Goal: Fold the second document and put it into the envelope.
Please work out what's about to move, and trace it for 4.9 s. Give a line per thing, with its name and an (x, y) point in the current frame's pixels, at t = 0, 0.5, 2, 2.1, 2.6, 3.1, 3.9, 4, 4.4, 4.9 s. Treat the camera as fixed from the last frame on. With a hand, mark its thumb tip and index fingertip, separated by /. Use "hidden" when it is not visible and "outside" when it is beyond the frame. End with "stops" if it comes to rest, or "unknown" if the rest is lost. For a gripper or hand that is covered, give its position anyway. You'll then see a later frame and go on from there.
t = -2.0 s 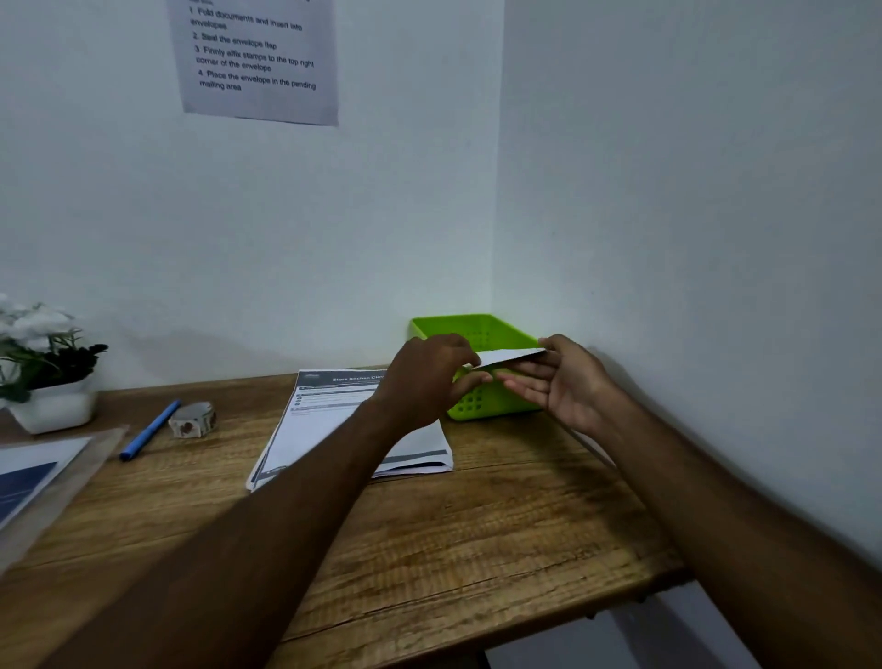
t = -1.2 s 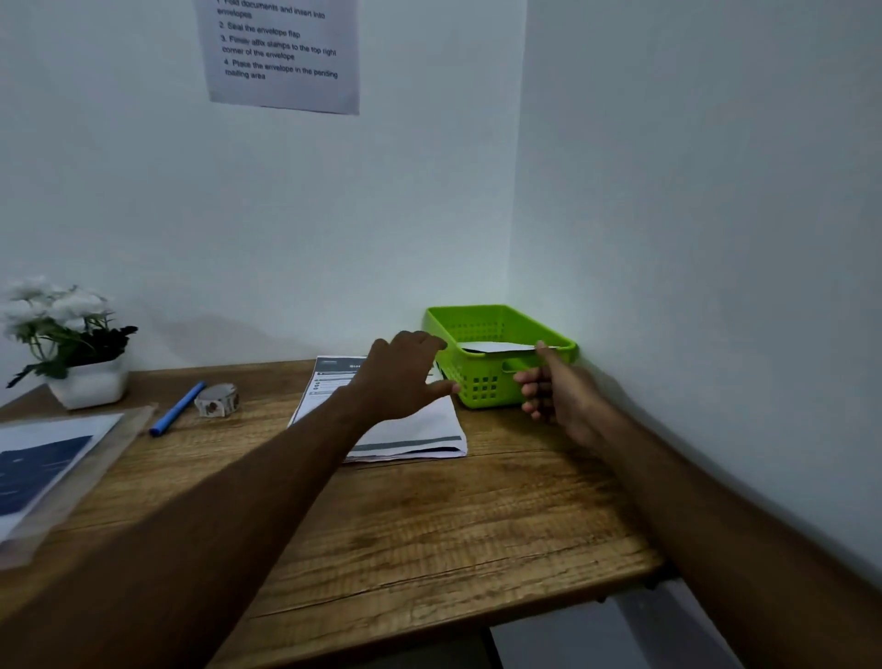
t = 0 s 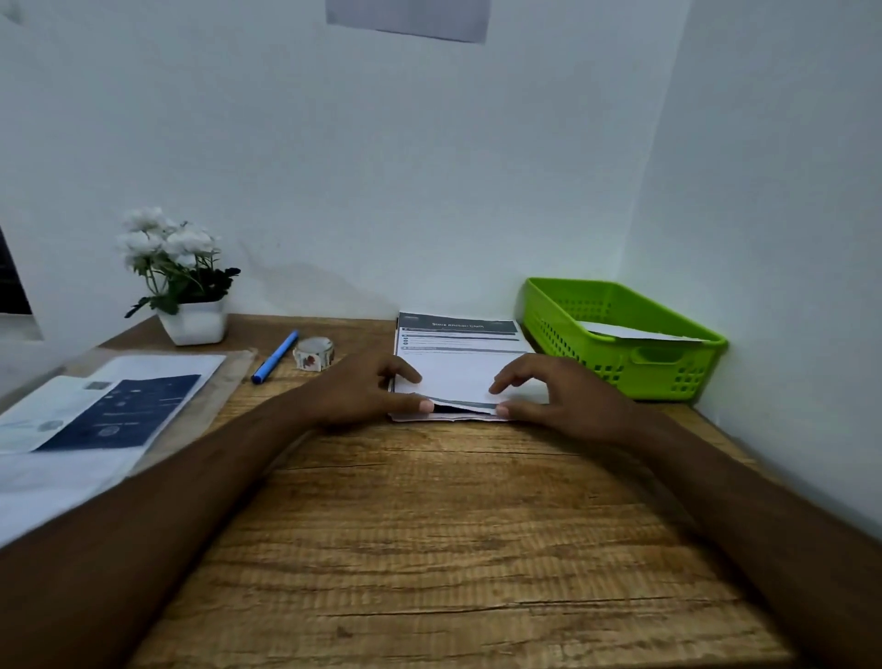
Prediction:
printed document sheet: (462, 366) (463, 355) (424, 486) (424, 486) (436, 457) (432, 467) (433, 469) (435, 470) (437, 476) (439, 482)
left hand: (433, 402)/(425, 373) (419, 371)/(418, 368) (305, 532)/(324, 497) (336, 460)/(340, 445) (373, 390)/(357, 370) (376, 396)/(359, 343) (321, 403)/(337, 391) (318, 394)/(338, 393) (361, 407)/(356, 398) (361, 434)/(371, 389)
right hand: (492, 409)/(490, 393) (513, 382)/(508, 375) (543, 520)/(532, 509) (514, 455)/(508, 456) (465, 390)/(477, 367) (459, 404)/(477, 355) (498, 339)/(485, 355) (484, 374)/(479, 376) (485, 420)/(476, 387) (474, 426)/(461, 393)

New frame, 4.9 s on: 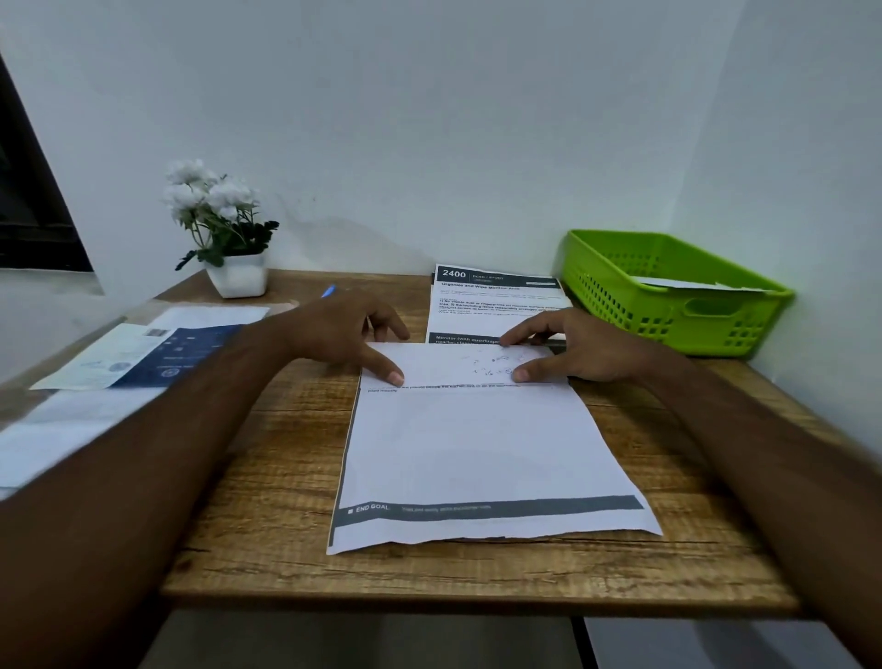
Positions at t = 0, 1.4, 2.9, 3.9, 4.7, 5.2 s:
printed document sheet: (478, 428) (468, 417) (462, 394) (465, 416) (461, 419) (495, 420)
left hand: (402, 379)/(411, 337) (390, 371)/(414, 358) (405, 384)/(387, 349) (399, 434)/(432, 402) (365, 431)/(381, 396) (330, 415)/(346, 394)
right hand: (513, 375)/(500, 342) (533, 368)/(522, 357) (509, 380)/(503, 345) (510, 422)/(502, 400) (482, 445)/(447, 403) (608, 450)/(576, 400)

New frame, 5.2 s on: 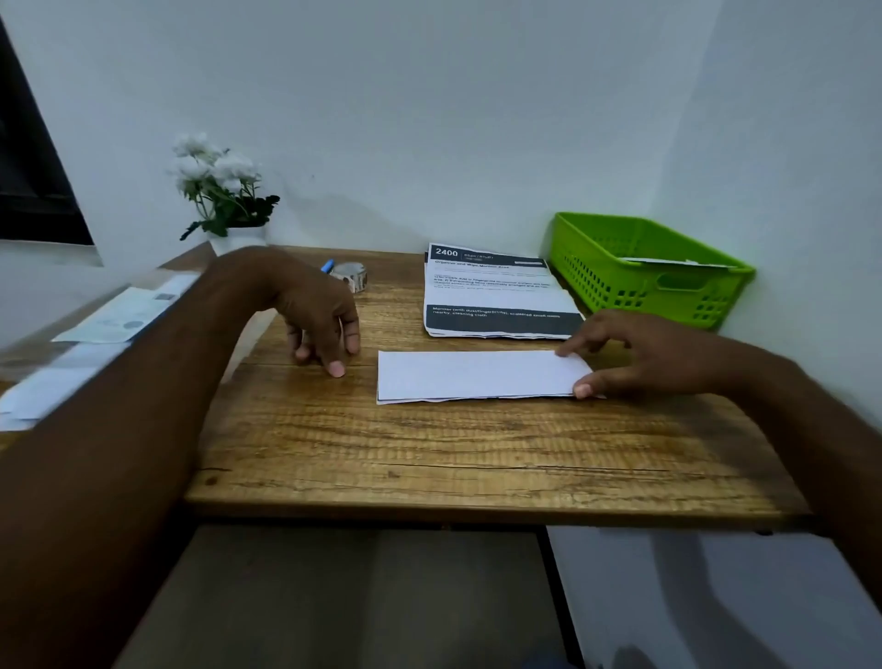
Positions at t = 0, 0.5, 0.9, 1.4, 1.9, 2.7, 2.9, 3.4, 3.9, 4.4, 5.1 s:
white envelope with yellow flap strip: (58, 379) (58, 379) (58, 379) (83, 378) (163, 272) (343, 275) (365, 291) (346, 295) (391, 267) (382, 260) (323, 235)
left hand: (332, 371)/(347, 353) (158, 392)/(169, 357) (54, 433)/(83, 378) (55, 384)/(40, 377) (125, 260)/(109, 247) (420, 210)/(418, 218) (433, 223)/(421, 241) (418, 233)/(407, 243) (423, 313)/(424, 205) (427, 315)/(443, 208) (389, 285)/(396, 190)
right hand: (580, 395)/(556, 359) (402, 370)/(394, 345) (195, 398)/(200, 375) (108, 368)/(119, 371) (271, 259)/(281, 285) (463, 276)/(450, 269) (474, 282)/(481, 293) (455, 295)/(444, 287) (471, 267)/(465, 263) (471, 277)/(474, 262) (469, 333)/(481, 331)

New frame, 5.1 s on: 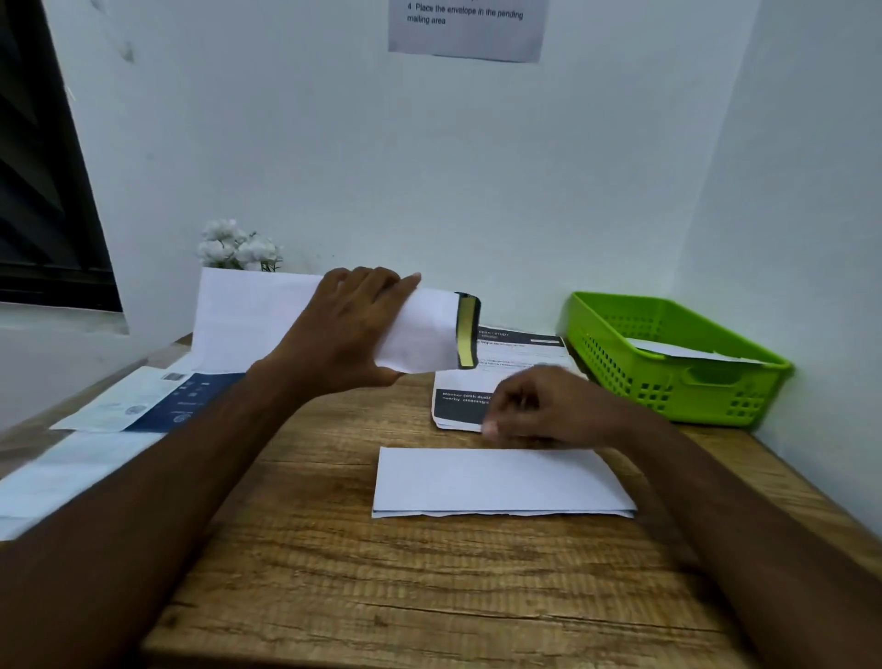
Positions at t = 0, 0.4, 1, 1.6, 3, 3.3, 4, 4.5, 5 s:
printed document sheet: (499, 481) (501, 482) (524, 386) (526, 412) (490, 344) (493, 351) hidden hidden hidden
white envelope with yellow flap strip: (331, 323) (307, 314) (298, 302) (352, 336) (334, 338) (351, 345) (364, 350) (369, 353) (373, 350)
left hand: (396, 373)/(407, 279) (377, 367)/(380, 269) (355, 361)/(373, 259) (392, 403)/(436, 308) (410, 386)/(415, 289) (429, 396)/(433, 295) (442, 404)/(444, 300) (445, 406)/(448, 302) (447, 406)/(463, 324)
right hand: (478, 430)/(492, 426) (479, 476)/(477, 450) (520, 343)/(518, 332) (504, 367)/(506, 356) (528, 364)/(532, 353) (504, 361)/(508, 358) (492, 364)/(498, 362) (495, 361)/(497, 361) (517, 341)/(506, 360)

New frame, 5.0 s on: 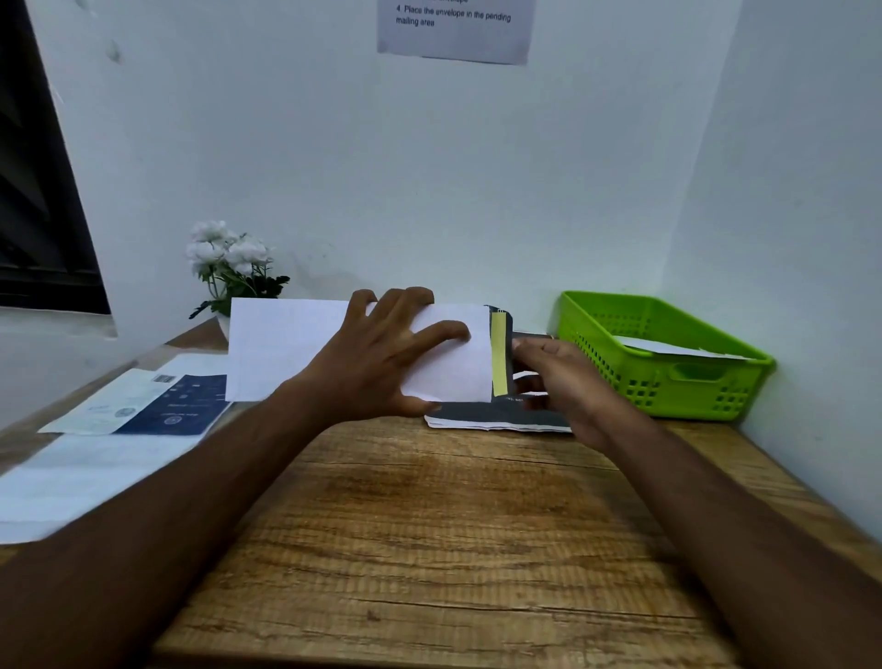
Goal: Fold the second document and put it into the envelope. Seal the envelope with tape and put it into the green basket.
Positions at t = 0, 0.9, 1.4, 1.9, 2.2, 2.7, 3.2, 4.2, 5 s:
white envelope with yellow flap strip: (364, 350) (360, 348) (374, 345) (460, 278) (572, 282) (489, 415) (469, 477) stops
small roll of stamp tape: (351, 360) (351, 360) (351, 360) (351, 360) (351, 360) (351, 360) (351, 360) (388, 369) (437, 367)
left hand: (438, 405)/(453, 324) (430, 406)/(452, 321) (433, 402)/(461, 323) (507, 349)/(485, 301) (455, 321)/(475, 301) (391, 371)/(416, 355) (343, 455)/(355, 442) (390, 395)/(402, 350) (445, 400)/(451, 325)
right hand: (507, 340)/(496, 359) (487, 352)/(479, 349) (481, 355)/(474, 349) (488, 329)/(505, 335) (448, 358)/(451, 353) (485, 360)/(484, 350) (475, 460)/(467, 437) (451, 407)/(447, 397) (455, 369)/(458, 363)

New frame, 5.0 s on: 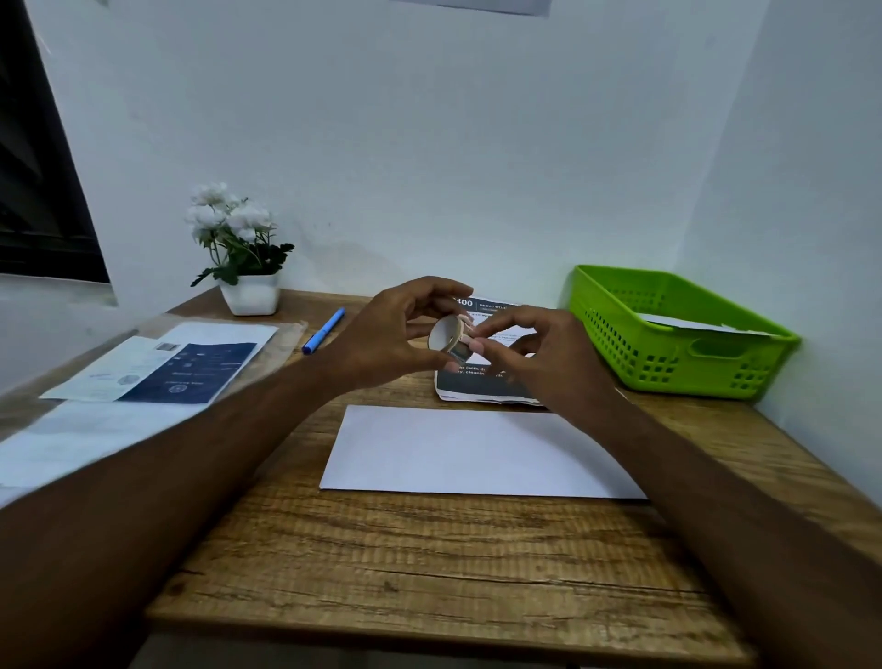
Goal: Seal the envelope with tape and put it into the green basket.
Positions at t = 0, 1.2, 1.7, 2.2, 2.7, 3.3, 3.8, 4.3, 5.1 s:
white envelope with yellow flap strip: (481, 451) (481, 451) (481, 451) (481, 451) (481, 451) (492, 459) (502, 461) (441, 400) (451, 389)
small roll of stamp tape: (452, 338) (364, 338) (371, 332) (359, 332) stops
small pink stamp sticker: hidden (485, 322) (483, 330) (491, 325) (487, 324) (560, 313) (550, 327) (545, 291) (536, 302)
left hand: (460, 373)/(467, 294) (363, 348)/(385, 312) (364, 346)/(387, 312) (491, 322)/(487, 327) (470, 313)/(474, 318) (577, 441)/(570, 416) (580, 448)/(535, 433) (506, 324)/(509, 315) (516, 293)/(527, 295)
right hand: (471, 340)/(474, 334) (485, 336)/(498, 330) (484, 331)/(484, 332) (490, 331)/(495, 313) (494, 324)/(492, 327) (563, 308)/(563, 313) (551, 322)/(551, 323) (556, 288)/(553, 282) (539, 289)/(540, 293)

